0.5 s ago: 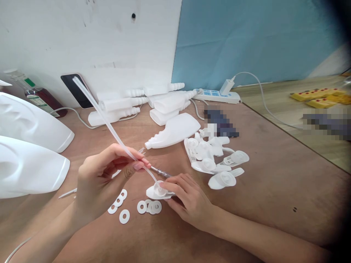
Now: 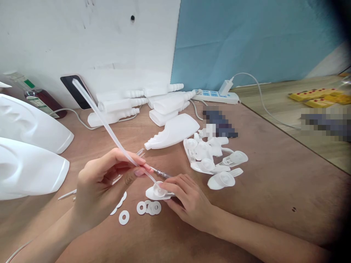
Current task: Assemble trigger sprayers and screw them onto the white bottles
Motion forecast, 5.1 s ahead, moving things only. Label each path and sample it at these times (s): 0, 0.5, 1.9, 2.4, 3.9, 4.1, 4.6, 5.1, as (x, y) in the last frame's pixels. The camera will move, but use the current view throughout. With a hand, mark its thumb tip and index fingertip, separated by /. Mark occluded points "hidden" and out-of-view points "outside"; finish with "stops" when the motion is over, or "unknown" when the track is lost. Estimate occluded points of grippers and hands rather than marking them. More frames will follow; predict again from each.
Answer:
translucent dip tube: (113, 137) (115, 141) (123, 144) (140, 140) (137, 146) (154, 147) (148, 145) (147, 145)
white trigger sprayer head: (159, 191) (159, 192) (159, 192) (161, 192) (161, 195) (159, 192) (158, 204) (158, 204)
left hand: (142, 171)/(145, 168) (143, 176)/(152, 173) (146, 172)/(148, 170) (158, 177)/(157, 175) (160, 186)/(157, 187) (155, 177)/(157, 168) (141, 154)/(144, 152) (145, 158)/(149, 142)
right hand: (169, 194)/(159, 186) (168, 194)/(158, 186) (168, 194)/(159, 185) (168, 194)/(160, 183) (165, 196)/(160, 182) (165, 197)/(162, 183) (165, 209)/(161, 195) (165, 210)/(161, 196)

